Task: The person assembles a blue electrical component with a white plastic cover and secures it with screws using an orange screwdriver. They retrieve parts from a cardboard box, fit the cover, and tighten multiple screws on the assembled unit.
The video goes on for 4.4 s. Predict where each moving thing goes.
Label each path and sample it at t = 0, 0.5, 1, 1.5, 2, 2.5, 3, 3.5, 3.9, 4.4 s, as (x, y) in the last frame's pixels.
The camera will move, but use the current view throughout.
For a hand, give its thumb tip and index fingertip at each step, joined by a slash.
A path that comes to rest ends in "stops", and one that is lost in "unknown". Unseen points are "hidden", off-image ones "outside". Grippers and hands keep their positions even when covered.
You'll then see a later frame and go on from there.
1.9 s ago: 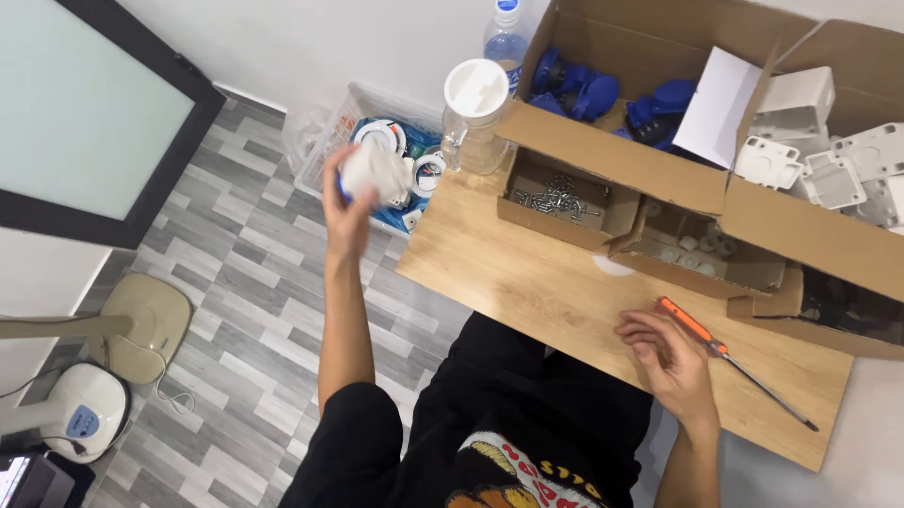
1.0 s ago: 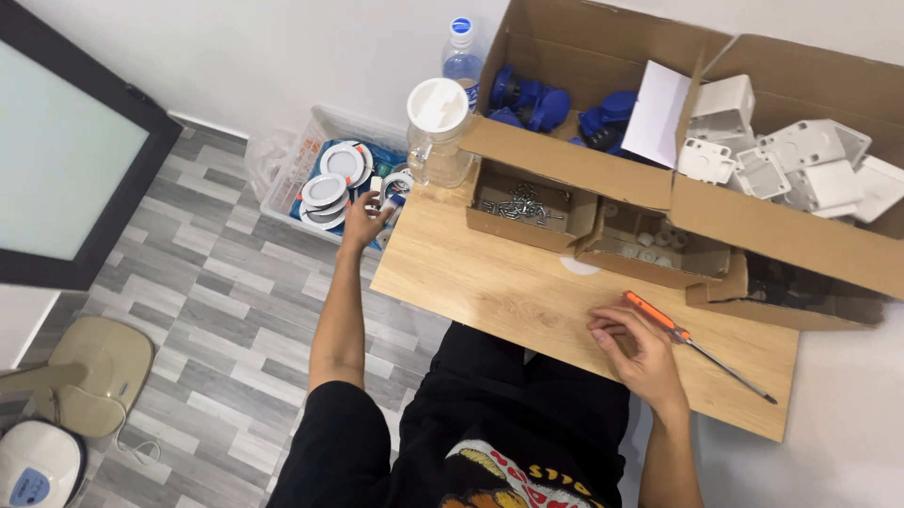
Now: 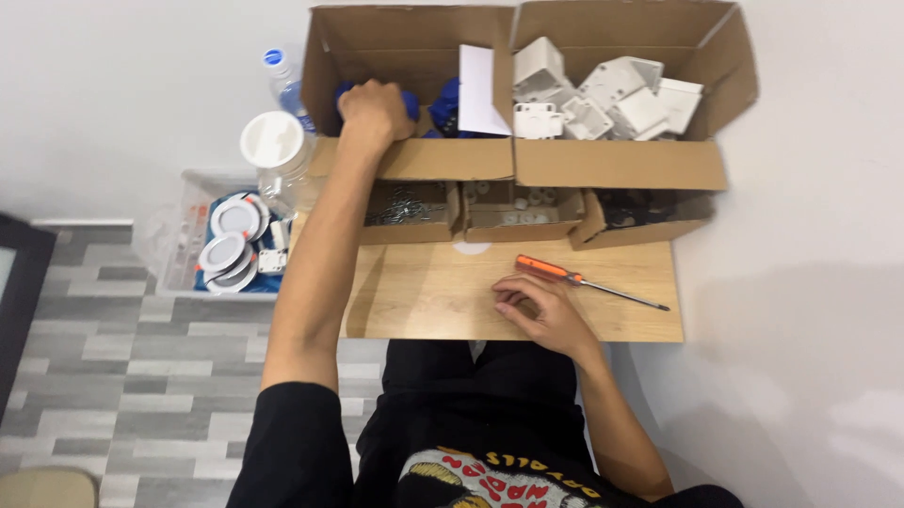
blue socket with flip lid: (386, 95) (409, 82) (472, 273) (495, 296) (496, 301) (492, 300) (493, 303) (492, 309) (494, 303) (497, 303)
black square gasket: hidden hidden hidden hidden hidden hidden (650, 217) (565, 275) (524, 285) (497, 292)
left hand: (413, 122)/(391, 107) (410, 99)/(401, 54) (481, 287)/(494, 262) (496, 316)/(519, 303) (497, 319)/(519, 311) (495, 317)/(511, 299) (497, 320)/(493, 281) (487, 336)/(489, 281) (488, 314)/(485, 281) (483, 304)/(490, 303)
right hand: (497, 308)/(493, 294) (505, 311)/(496, 300) (631, 222)/(635, 219) (625, 205)/(646, 213) (617, 204)/(650, 215) (646, 212)/(652, 201) (670, 220)/(666, 217) (576, 288)/(590, 264) (540, 295)/(548, 284) (514, 313)/(519, 301)

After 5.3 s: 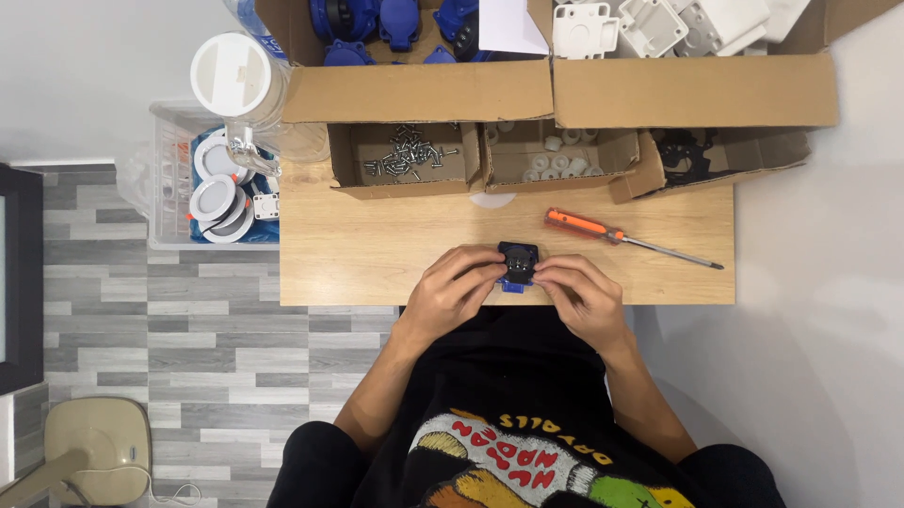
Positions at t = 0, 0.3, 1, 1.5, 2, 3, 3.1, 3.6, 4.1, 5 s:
blue socket with flip lid: (517, 268) (516, 268) (517, 267) (517, 269) (517, 269) (514, 271) (514, 273) (514, 274) (513, 275) (441, 272)
black square gasket: (518, 260) (517, 261) (517, 261) (517, 266) (517, 268) (514, 269) (515, 272) (514, 274) (513, 273) (441, 272)
white plastic cover box: (732, 17) (732, 17) (732, 17) (732, 17) (732, 17) (732, 17) (732, 17) (738, 10) (755, 2) (558, 267)
left hand: (498, 269)/(506, 271) (498, 272)/(506, 275) (502, 276)/(505, 276) (495, 277)/(503, 279) (495, 282)/(502, 282) (518, 292)/(512, 248) (519, 295)/(511, 252) (524, 298)/(506, 255) (525, 299)/(506, 255) (459, 309)/(422, 247)
right hand: (537, 272)/(533, 271) (538, 275)/(534, 274) (532, 272)/(530, 261) (535, 276)/(530, 276) (532, 279)/(530, 279) (619, 226)/(623, 217) (657, 169)/(660, 161) (727, 9)/outside (736, 29)/outside (548, 303)/(569, 274)

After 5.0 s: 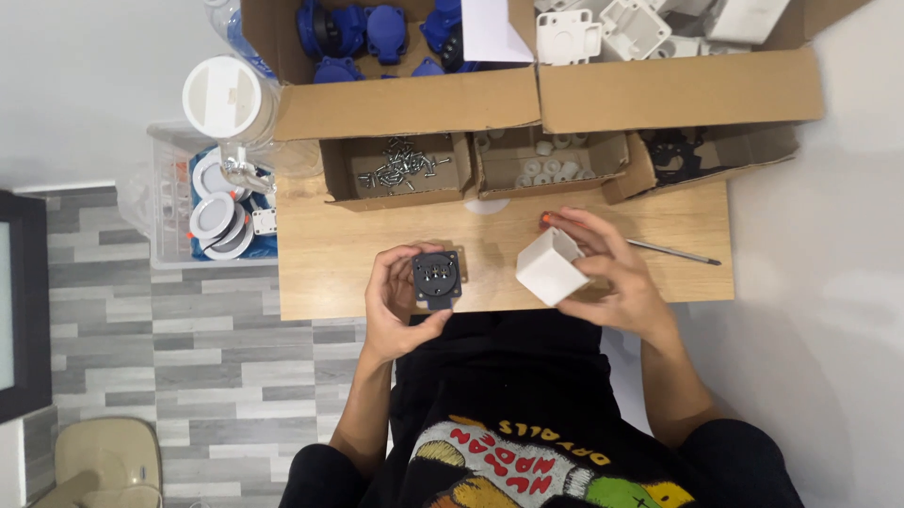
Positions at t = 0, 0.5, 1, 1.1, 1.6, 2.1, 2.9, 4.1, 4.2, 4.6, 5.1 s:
blue socket with flip lid: (436, 277) (429, 274) (480, 277) (495, 274) (517, 276) stops
white plastic cover box: (552, 267) (520, 273) (518, 274) (525, 274) (523, 275) (521, 275) (516, 275) (512, 287) (512, 288) (512, 283) (512, 280)
left hand: (456, 313)/(416, 253) (403, 287)/(431, 242) (497, 307)/(469, 252) (510, 301)/(491, 247) (526, 296)/(521, 246) (522, 299)/(520, 250) (536, 296)/(535, 258) (539, 312)/(537, 265) (538, 311)/(536, 263) (534, 309)/(530, 252) (527, 303)/(517, 253)
right hand: (544, 303)/(562, 273) (506, 293)/(528, 260) (504, 293)/(520, 248) (507, 294)/(522, 245) (505, 301)/(519, 241) (506, 300)/(520, 239) (508, 297)/(522, 239) (515, 176)/(502, 171) (503, 160)/(511, 182) (480, 161)/(502, 187) (548, 234)/(538, 202)

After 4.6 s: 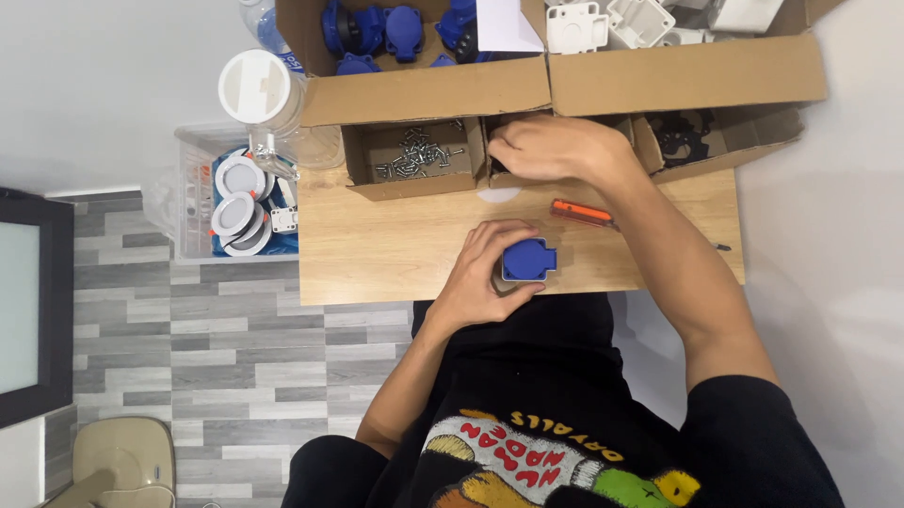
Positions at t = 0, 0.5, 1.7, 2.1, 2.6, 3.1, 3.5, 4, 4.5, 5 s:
blue socket with flip lid: (528, 260) (527, 257) (518, 263) (524, 270) (526, 286) (541, 291) (559, 303) (539, 291) (523, 258) (516, 253)
white plastic cover box: (523, 262) (523, 259) (519, 257) (524, 259) (529, 266) (541, 260) (553, 270) (546, 262) (519, 260) (512, 253)
small white plastic grommet: hidden (558, 184) (555, 263) (554, 265) (559, 278) hidden hidden hidden hidden hidden
orange screwdriver: (609, 219) (609, 219) (609, 219) (609, 219) (609, 219) (609, 219) (609, 219) (609, 219) (617, 219) (686, 250)
left hand: (544, 287)/(540, 230) (537, 281)/(527, 232) (530, 283)/(512, 232) (533, 282)/(518, 236) (537, 291)/(524, 252) (540, 282)/(538, 258) (541, 292)/(559, 287) (539, 284)/(545, 267) (533, 278)/(514, 230) (538, 336)/(524, 295)
right hand: (491, 145)/(512, 173) (557, 209)/(547, 178) (558, 272)/(558, 252) (557, 272)/(558, 254) (555, 287)/(560, 271) (575, 259)/(557, 265) (587, 244)/(568, 288) (576, 242)/(575, 291) (586, 224)/(591, 201) (679, 254)/(817, 232)

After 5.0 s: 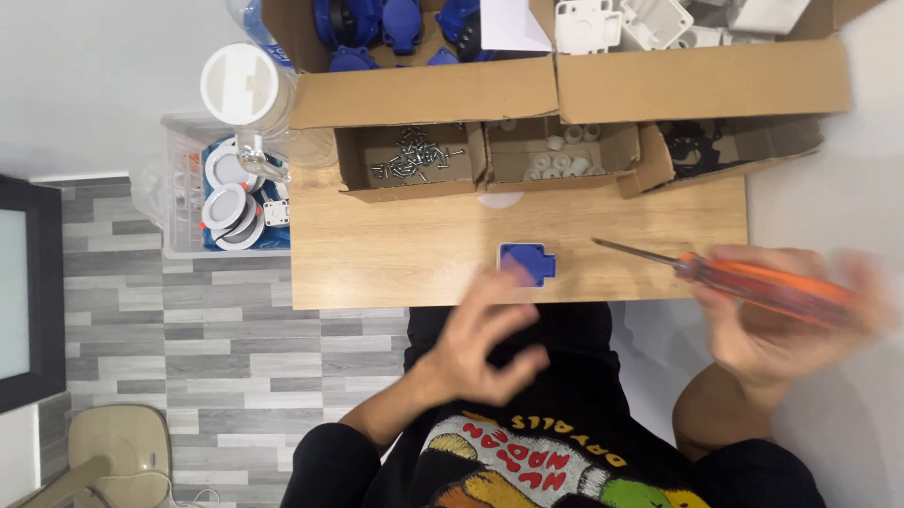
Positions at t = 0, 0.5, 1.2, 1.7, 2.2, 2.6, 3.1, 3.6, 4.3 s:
orange screwdriver: (702, 270) (563, 193) (485, 150) (491, 151) (657, 221) (704, 259) (709, 302) (687, 302) (690, 300)
small metal screw: hidden hidden hidden hidden (477, 172) (522, 241) (527, 302) (514, 308) (521, 313)
left hand: (542, 353)/(529, 312) (592, 459)/(620, 460) (595, 442)/(609, 451) (601, 442)/(600, 448) (589, 443)/(602, 449) (585, 440)/(612, 439) (509, 332)/(514, 311) (507, 314)/(512, 304) (515, 324)/(515, 315)
right hand: (693, 273)/(852, 265) (595, 208)/(700, 210) (489, 163)/(499, 132) (494, 166)/(507, 134) (711, 235)/(837, 232) (767, 267)/(868, 249) (770, 304)/(851, 277) (742, 302)/(818, 276) (739, 294)/(822, 268)

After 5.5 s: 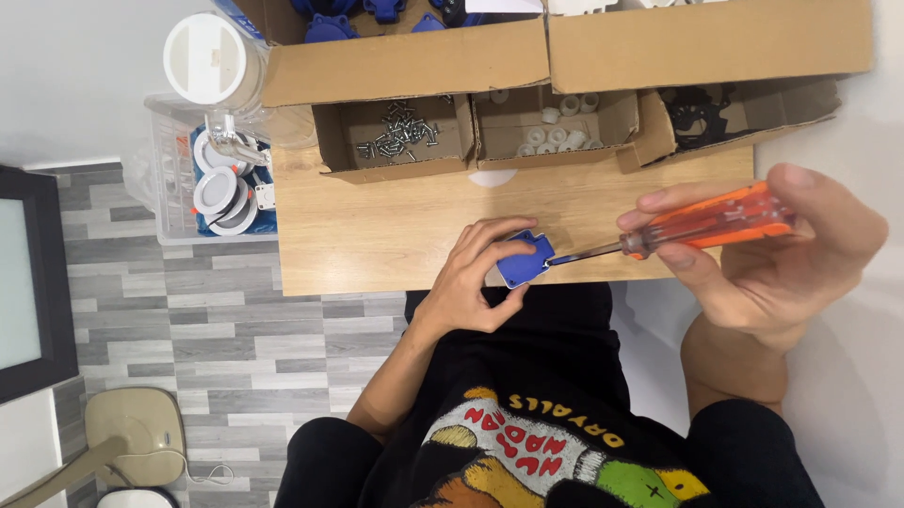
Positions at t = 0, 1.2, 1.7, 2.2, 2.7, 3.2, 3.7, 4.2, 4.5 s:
orange screwdriver: (646, 241) (615, 264) (616, 254) (622, 251) (618, 262) (612, 261) (612, 273) (612, 275) (620, 282)
left hand: (527, 284)/(533, 250) (538, 289)/(540, 234) stops
right hand: (659, 241)/(781, 193) (672, 270)/(680, 241) (573, 256)/(644, 213) (664, 261)/(653, 224) (614, 282)/(648, 236) (562, 298)/(651, 210) (624, 308)/(637, 251) (559, 317)/(646, 243) (700, 277)/(648, 273)

